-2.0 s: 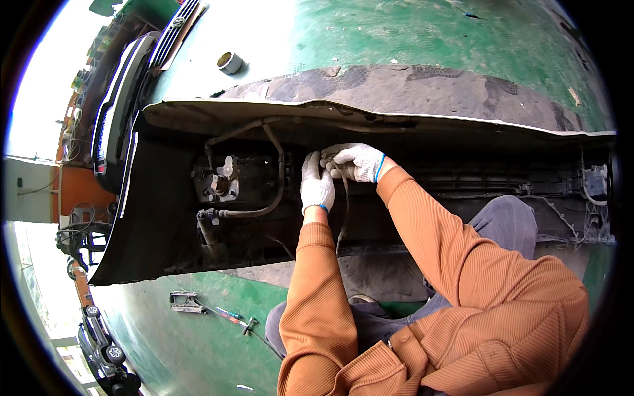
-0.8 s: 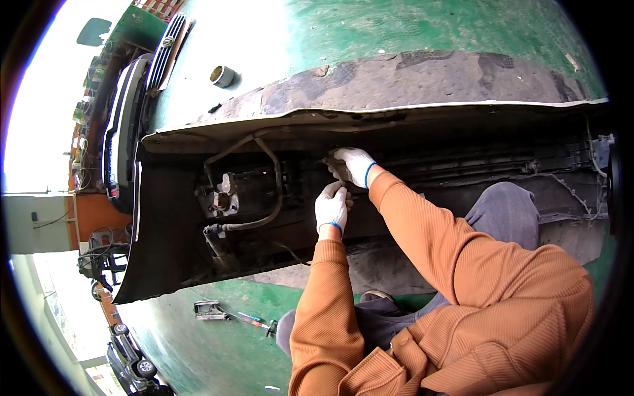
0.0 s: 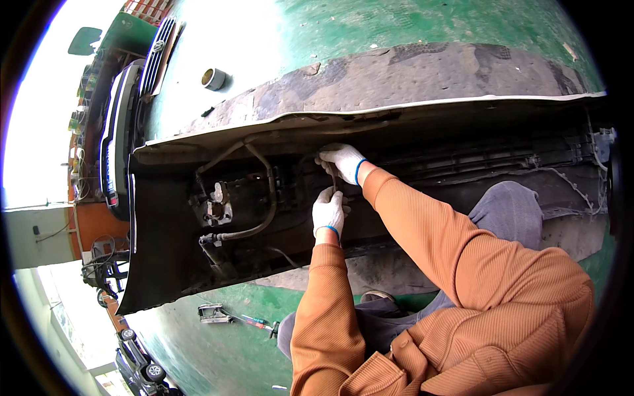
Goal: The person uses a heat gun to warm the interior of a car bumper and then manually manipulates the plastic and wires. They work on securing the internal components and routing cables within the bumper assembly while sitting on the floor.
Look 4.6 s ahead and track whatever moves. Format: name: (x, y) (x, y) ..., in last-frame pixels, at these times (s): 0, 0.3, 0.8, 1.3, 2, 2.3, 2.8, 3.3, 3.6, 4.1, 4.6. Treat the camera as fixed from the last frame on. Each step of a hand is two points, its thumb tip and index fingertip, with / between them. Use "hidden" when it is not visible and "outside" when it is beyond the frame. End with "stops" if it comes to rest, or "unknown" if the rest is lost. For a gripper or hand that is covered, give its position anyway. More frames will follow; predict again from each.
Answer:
dark cable with paper tag: (334, 184) (330, 182) (343, 183) (344, 184) (343, 197) (342, 197) (344, 198) (345, 199) (344, 196) (345, 199) (315, 194)
left hand: (341, 191)/(339, 186) (334, 188)/(333, 184) (349, 188)/(345, 183) (341, 188)/(335, 186) (273, 208)/(270, 208) (270, 200)/(274, 199) (269, 202)/(274, 200) (269, 203)/(276, 200) (270, 199)/(273, 197) (336, 219)/(328, 217) (309, 209)/(312, 206)
right hand: (320, 154)/(317, 154) (314, 154)/(313, 156) (319, 166)/(315, 161) (317, 163)/(313, 164) (318, 165)/(314, 158) (315, 166)/(314, 161) (313, 166)/(313, 157) (314, 170)/(311, 160) (312, 162)/(313, 157) (320, 154)/(322, 151) (313, 154)/(315, 154)

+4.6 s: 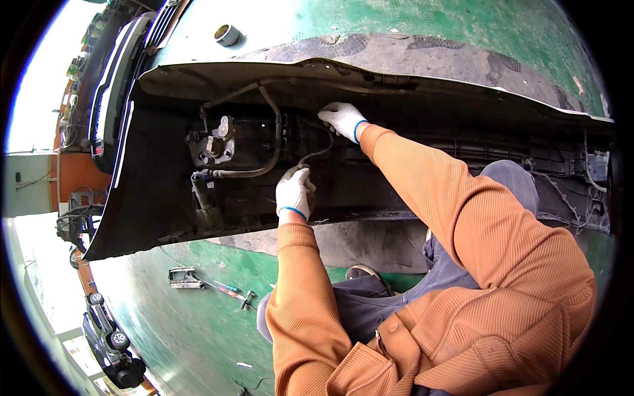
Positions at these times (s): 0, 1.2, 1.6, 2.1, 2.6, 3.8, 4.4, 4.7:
dark cable with paper tag: (315, 154) (307, 161) (300, 150) (300, 162) (306, 154) (316, 177) (302, 159) (303, 158)
left hand: (307, 168)/(310, 167) (311, 163)/(309, 158) (313, 174)/(309, 172) (235, 181)/(245, 178) (287, 179)/(301, 193) (288, 167)/(279, 163) (286, 167)/(279, 164) (289, 168)/(283, 167)
right hand: (319, 115)/(319, 116) (306, 158)/(301, 156) (311, 139)/(307, 140) (314, 140)/(309, 142) (313, 132)/(310, 134) (333, 172)/(330, 170) (299, 138)/(297, 114) (299, 138)/(296, 114)

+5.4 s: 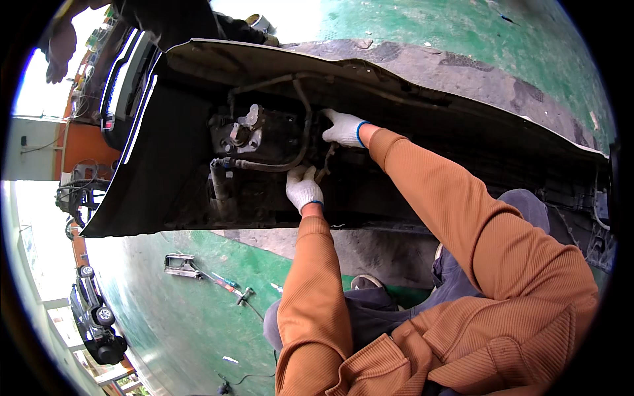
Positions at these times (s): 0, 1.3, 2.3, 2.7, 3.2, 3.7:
dark cable with paper tag: (328, 157) (328, 157) (340, 184) (340, 183) (338, 172) (334, 172)
left hand: (311, 167)/(305, 165) (310, 167)/(306, 171) (330, 177)/(330, 181) (334, 178)/(334, 177) (333, 173)/(328, 170) (334, 171)/(329, 169)
right hand: (326, 137)/(323, 114) (328, 140)/(327, 116) (355, 189)/(352, 178) (350, 183)/(348, 175) (344, 172)/(344, 167) (344, 174)/(343, 168)

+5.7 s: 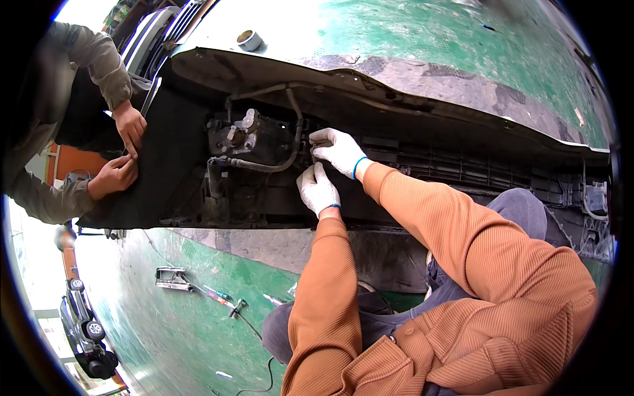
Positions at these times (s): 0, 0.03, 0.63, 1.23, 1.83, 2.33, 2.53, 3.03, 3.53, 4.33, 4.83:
left hand: (319, 163)/(316, 166) (318, 164)/(315, 166) (308, 166)/(306, 167) (318, 170)/(314, 167) (319, 171)/(314, 170) (313, 173)/(311, 169) (304, 169)/(295, 168) (304, 166)/(291, 163) (301, 167)/(293, 160) (311, 161)/(286, 166) (312, 157)/(287, 160)
right hand: (315, 152)/(311, 139) (315, 152)/(310, 138) (320, 142)/(319, 137) (317, 160)/(316, 151) (314, 158)/(313, 152) (314, 160)/(312, 153) (317, 160)/(315, 154) (317, 161)/(315, 157) (313, 161)/(314, 159) (361, 139)/(358, 135) (375, 144)/(371, 140)

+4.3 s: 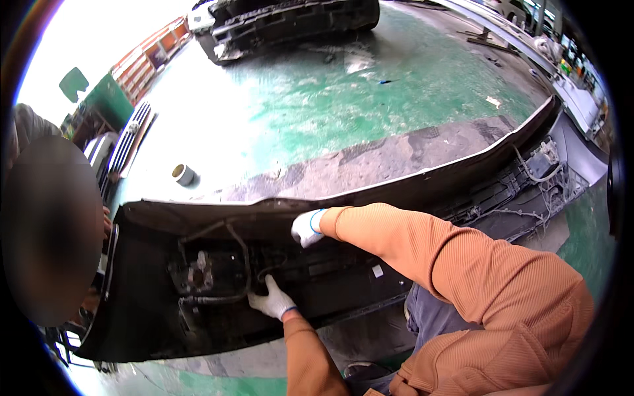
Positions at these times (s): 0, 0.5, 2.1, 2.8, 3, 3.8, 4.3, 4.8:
left hand: (268, 278)/(248, 287) (267, 275)/(247, 283) (477, 244)/(466, 242) (449, 206)/(444, 205) (388, 226)/(383, 226) (432, 379)/(433, 376) (518, 290)/(516, 298) (486, 237)/(478, 235)
right hand: (304, 246)/(301, 243) (318, 245)/(314, 243) (497, 300)/(499, 288) (510, 341)/(512, 336) (519, 295)/(519, 289) (508, 276)/(507, 269) (551, 232)/(549, 232) (574, 218)/(571, 213)

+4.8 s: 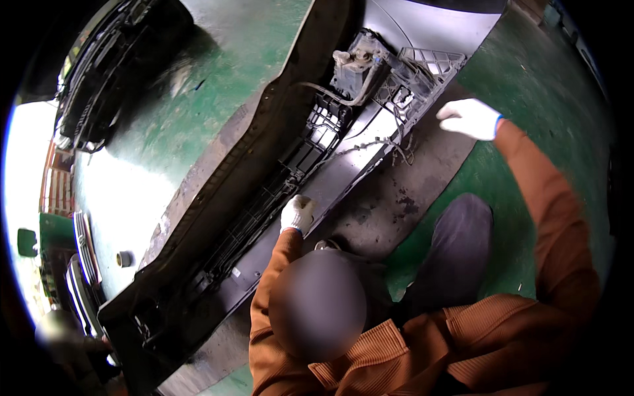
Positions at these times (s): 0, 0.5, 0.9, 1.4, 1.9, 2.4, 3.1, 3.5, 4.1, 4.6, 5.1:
gray branched wiring harness: (365, 145) (345, 158) (353, 165) (341, 152) (339, 152) (339, 153) (356, 152) (360, 152) (344, 148) (367, 169) (358, 183)
left hand: (314, 204)/(308, 203) (336, 191)/(326, 179) (335, 186)/(320, 168) (334, 183)/(320, 167) (332, 157)/(328, 153) (332, 157)/(329, 154) (326, 154)/(322, 145) (327, 154)/(307, 129) (328, 155)/(303, 128) stops
right hand: (444, 125)/(440, 116) (354, 161)/(354, 152) (361, 164)/(360, 162) (342, 149)/(349, 148) (340, 149)/(351, 149) (340, 151)/(351, 151) (335, 134)/(350, 142) (344, 128)/(346, 134) (331, 150)/(346, 158) (335, 146)/(348, 159) (334, 150)/(337, 157)

